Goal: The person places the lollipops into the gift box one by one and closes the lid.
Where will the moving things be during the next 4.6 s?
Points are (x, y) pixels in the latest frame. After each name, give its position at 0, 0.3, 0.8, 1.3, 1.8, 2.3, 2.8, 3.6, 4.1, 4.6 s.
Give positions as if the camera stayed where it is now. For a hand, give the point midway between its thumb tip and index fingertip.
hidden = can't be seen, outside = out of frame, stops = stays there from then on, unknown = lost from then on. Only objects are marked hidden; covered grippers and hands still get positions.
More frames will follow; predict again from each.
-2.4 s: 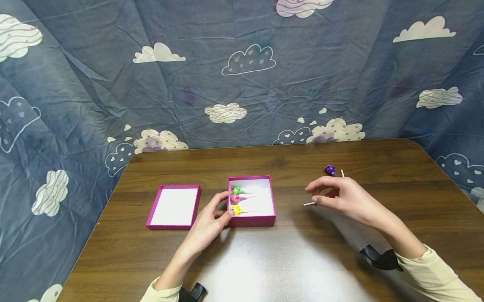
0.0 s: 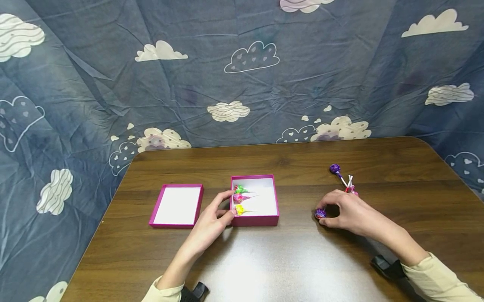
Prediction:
purple lollipop: (321, 214) (319, 207) (316, 207) (311, 206) (305, 202) (292, 196) (273, 190) (246, 197) (242, 208) (239, 212)
right hand: (323, 216) (319, 209) (316, 207) (312, 207) (307, 203) (295, 197) (277, 192) (250, 198) (247, 210) (248, 212)

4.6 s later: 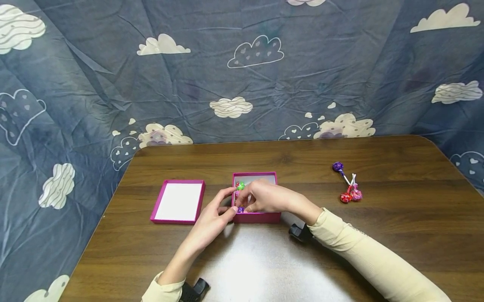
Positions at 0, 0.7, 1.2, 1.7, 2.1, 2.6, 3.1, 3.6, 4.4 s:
pink lollipop: (356, 193) (356, 193) (356, 193) (356, 193) (356, 193) (356, 194) (356, 194) (355, 199) (346, 207)
right hand: (250, 210) (250, 209) (251, 199) (272, 195) (302, 194) (336, 191) (357, 193) (357, 199) (349, 207)

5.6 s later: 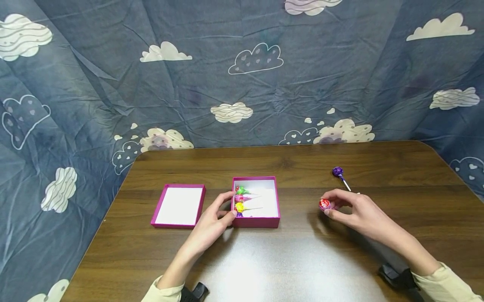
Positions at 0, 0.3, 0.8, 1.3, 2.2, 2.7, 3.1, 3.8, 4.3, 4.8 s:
pink lollipop: (326, 205) (316, 204) (300, 198) (285, 196) (254, 185) (249, 186) (246, 191) stops
right hand: (328, 206) (318, 206) (303, 199) (288, 196) (258, 185) (255, 189) (252, 192) (254, 191) (256, 190) (266, 185)

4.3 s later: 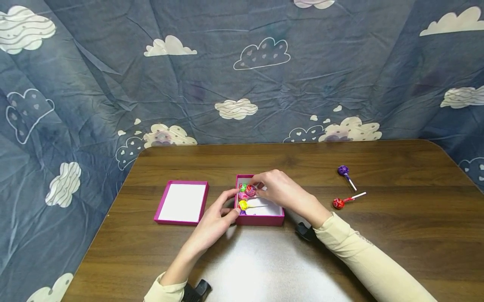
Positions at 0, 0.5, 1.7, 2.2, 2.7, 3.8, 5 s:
red lollipop: (340, 203) (340, 203) (340, 203) (341, 205) (337, 208) (311, 200) (272, 191)
right hand: (260, 189) (270, 184) (338, 194) (345, 201) (338, 209) (314, 201) (277, 192)

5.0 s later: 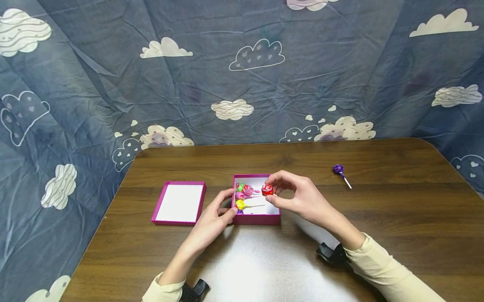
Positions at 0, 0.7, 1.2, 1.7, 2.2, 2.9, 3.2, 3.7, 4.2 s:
red lollipop: (268, 190) (253, 192) (249, 197) (249, 202) stops
right hand: (273, 191) (258, 194) (255, 199) (258, 200) (258, 200) (268, 183) (289, 177) (327, 167) (342, 166)

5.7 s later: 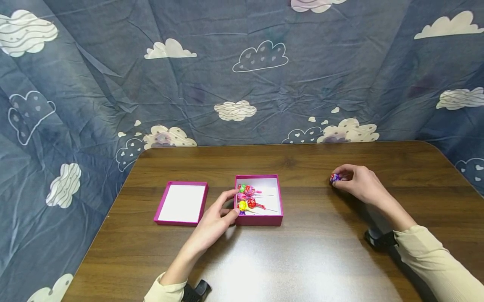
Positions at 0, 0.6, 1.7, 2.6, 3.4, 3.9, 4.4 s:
purple lollipop: (336, 178) (325, 182) (291, 182) (258, 196) (252, 208) stops
right hand: (337, 180) (327, 184) (295, 181) (264, 199) (260, 209) (264, 207) (262, 205)

